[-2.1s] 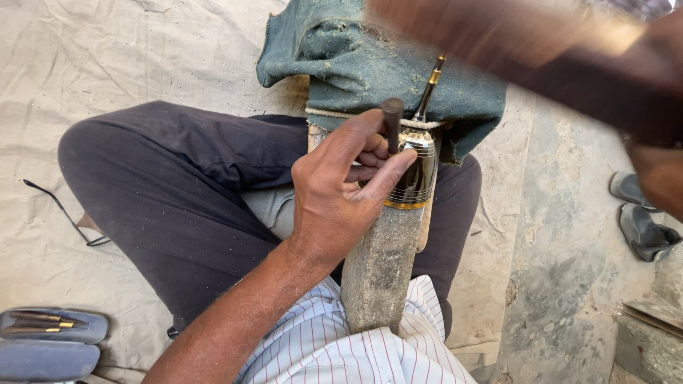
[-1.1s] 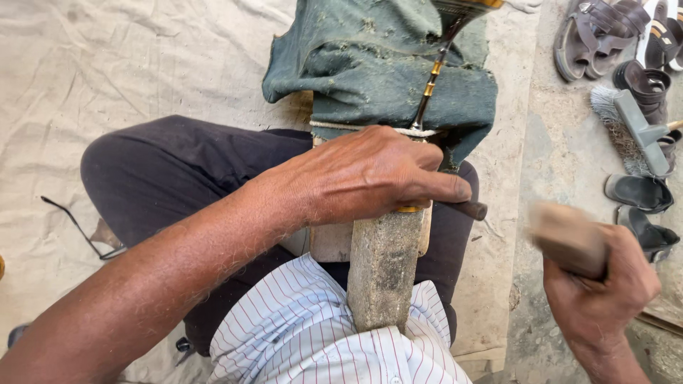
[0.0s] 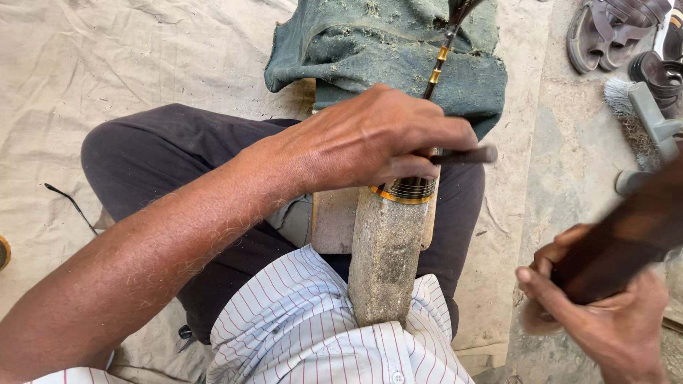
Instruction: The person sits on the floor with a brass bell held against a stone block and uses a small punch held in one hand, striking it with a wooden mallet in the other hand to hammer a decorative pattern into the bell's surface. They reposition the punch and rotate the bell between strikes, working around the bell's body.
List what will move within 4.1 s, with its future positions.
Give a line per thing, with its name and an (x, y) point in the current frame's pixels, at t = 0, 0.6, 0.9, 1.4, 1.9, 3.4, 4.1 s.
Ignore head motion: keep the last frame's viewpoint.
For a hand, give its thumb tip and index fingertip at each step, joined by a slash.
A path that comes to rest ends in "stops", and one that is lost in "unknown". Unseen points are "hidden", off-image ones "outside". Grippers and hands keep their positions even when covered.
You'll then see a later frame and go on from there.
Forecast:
small steel punch: (461, 157) (465, 196) (449, 178) (423, 140) (371, 117) (367, 148) (471, 129)
dark wooden mallet stick: (614, 247) (614, 250) (634, 293) (632, 109) (486, 47) (468, 141) (532, 160)
left hand: (436, 182)/(470, 146) (427, 189)/(465, 182) (424, 188)/(460, 168) (411, 167)/(422, 130) (394, 148)/(383, 113) (371, 176)/(371, 137) (451, 166)/(472, 117)
right hand: (529, 275)/(552, 245) (539, 274)/(578, 253) (558, 264)/(580, 265) (579, 191)/(614, 149) (538, 101)/(553, 55) (447, 221)/(447, 176) (451, 210)/(472, 198)

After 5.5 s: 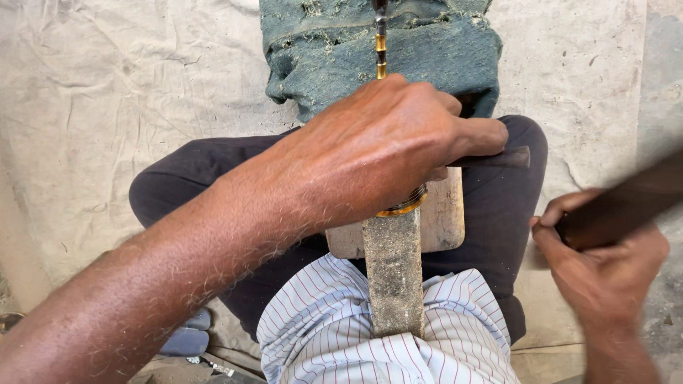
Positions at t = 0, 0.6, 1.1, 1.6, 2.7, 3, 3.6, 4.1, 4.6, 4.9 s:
small steel punch: (489, 159) (409, 118) (395, 123) (364, 119) (452, 111) (485, 129) (490, 177) (479, 181) (368, 161) (363, 153)
dark wooden mallet stick: (624, 205) (519, 67) (489, 64) (655, 0) outside (626, 132) (558, 200) (595, 227) (624, 116) (507, 89)
left hand: (450, 152)/(492, 140) (416, 150)/(406, 98) (405, 150)/(386, 105) (397, 141)/(368, 128) (438, 150)/(440, 105) (445, 159)/(461, 125) (449, 164)/(479, 160) (450, 174)/(479, 163) (401, 169)/(377, 152) (397, 162)/(372, 141)
right hand: (532, 216)/(553, 201) (595, 92)/(591, 63) (601, 87)/(598, 70) (628, 74)/(625, 55) (603, 140)/(616, 125) (565, 202)/(579, 190) (516, 235)/(536, 229) (517, 239)/(533, 240) (587, 200)/(627, 157) (619, 140)/(647, 75)

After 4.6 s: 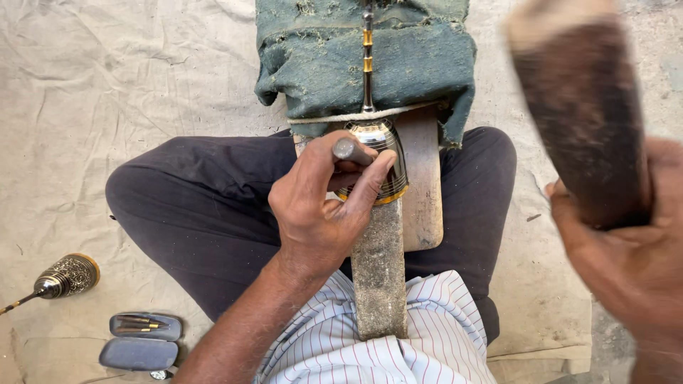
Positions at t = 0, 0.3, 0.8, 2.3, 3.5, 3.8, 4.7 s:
small steel punch: (354, 153) (349, 144) (403, 117) (473, 172) (350, 96) (323, 113) (359, 100)
dark wooden mallet stick: (585, 117) (483, 86) (550, 55) (561, 201) (562, 187) (602, 55) (650, 143)
left hand: (386, 161)/(364, 144) (382, 155)/(358, 132) (408, 152)/(394, 110) (448, 161)/(465, 163) (376, 128)/(361, 72) (357, 132)/(335, 128) (384, 131)/(355, 90)
right hand: (556, 196)/(589, 154) (582, 134)/(603, 72) (615, 111)/(620, 85) (508, 232)/(526, 224) (483, 231)/(502, 219) (568, 137)/(582, 103) (647, 35)/(667, 37)

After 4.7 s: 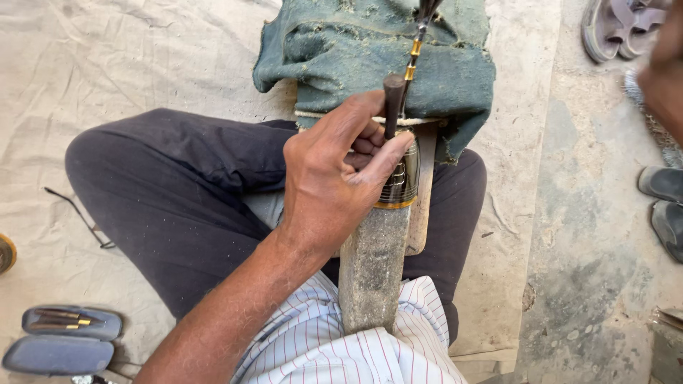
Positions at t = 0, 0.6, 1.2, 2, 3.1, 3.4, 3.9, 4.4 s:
small steel punch: (392, 109) (457, 130) (466, 161) (434, 130) (366, 113) (351, 120) (475, 170) (479, 191)
dark wooden mallet stick: (606, 184) (618, 228) (620, 218) (588, 99) (619, 24) (608, 98) (589, 233) (585, 286)
left hand: (410, 142)/(391, 99) (434, 161)/(463, 109) (433, 175)/(483, 140) (417, 160)/(439, 114) (393, 144)/(375, 106) (381, 143)/(354, 130) (438, 182)/(471, 152) (440, 191)/(469, 172)
right hand: (606, 98)/(619, 103) (571, 229)/(593, 218) (535, 262)/(559, 243) (576, 134)/(594, 139) (551, 84)/(564, 52) (553, 90)/(562, 53) (515, 253)/(542, 220) (523, 268)/(550, 261)

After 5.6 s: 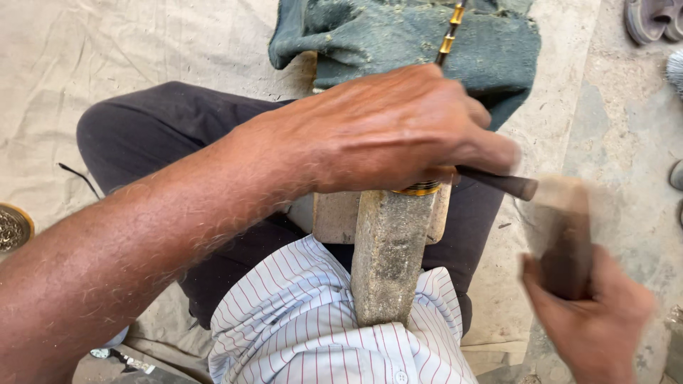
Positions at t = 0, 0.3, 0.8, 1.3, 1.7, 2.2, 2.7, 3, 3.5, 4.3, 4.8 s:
black and gold brass goblet-shaped bell: (441, 59) (441, 59) (400, 117) (397, 123) (396, 124) (401, 122) (412, 121) (412, 121) (418, 125) (445, 66) (445, 66)
small steel punch: (497, 181) (294, 18) (348, 136) (344, 138) (336, 136) (335, 136) (345, 144) (346, 143) (346, 146) (273, 179) (470, 113)
dark wooden mallet stick: (563, 237) (516, 232) (471, 223) (461, 227) (457, 225) (462, 227) (468, 224) (469, 224) (468, 225) (468, 228) (589, 201)
left hand: (461, 168)/(489, 159) (342, 110)/(316, 50) (382, 184)/(361, 116) (393, 193)/(354, 122) (369, 191)/(349, 121) (400, 190)/(341, 121) (403, 189)/(354, 123) (414, 189)/(357, 128) (402, 191)/(360, 126) (287, 196)/(291, 169) (444, 154)/(466, 100)
right hand: (521, 265)/(550, 253) (474, 238)/(486, 229) (444, 221)/(453, 212) (439, 225)/(447, 216) (437, 224)/(444, 216) (439, 223)/(447, 214) (444, 221)/(451, 213) (445, 220)/(453, 213) (445, 221)/(453, 214) (444, 226)/(451, 216) (500, 253)/(514, 217)

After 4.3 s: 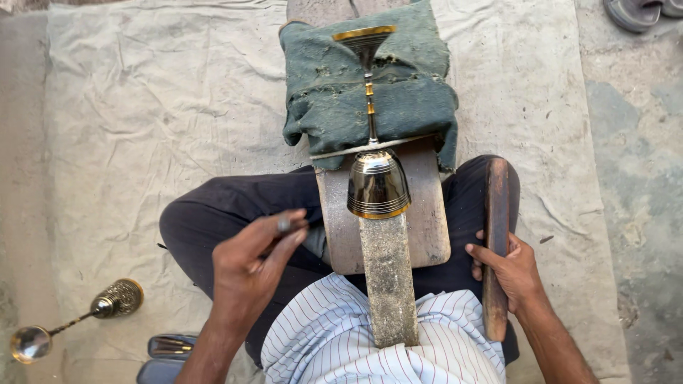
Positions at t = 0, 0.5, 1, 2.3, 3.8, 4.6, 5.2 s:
small steel punch: (284, 225) (410, 146) (430, 160) (342, 144) (421, 151) (457, 201) (452, 219)
dark wooden mallet stick: (496, 245) (576, 193) (516, 147) (507, 245) (625, 109) (533, 230) (534, 251)
left hand: (296, 235)/(296, 215) (401, 181)/(405, 138) (408, 184)/(425, 148) (365, 175)/(355, 145) (408, 181)/(410, 138) (423, 184)/(454, 183) (411, 199)/(444, 202)
right hand: (469, 247)/(478, 237) (506, 259)/(513, 223) (558, 193)/(551, 157) (496, 259)/(497, 231) (594, 193)/(588, 165) (514, 251)/(526, 245) (525, 254)/(538, 251)

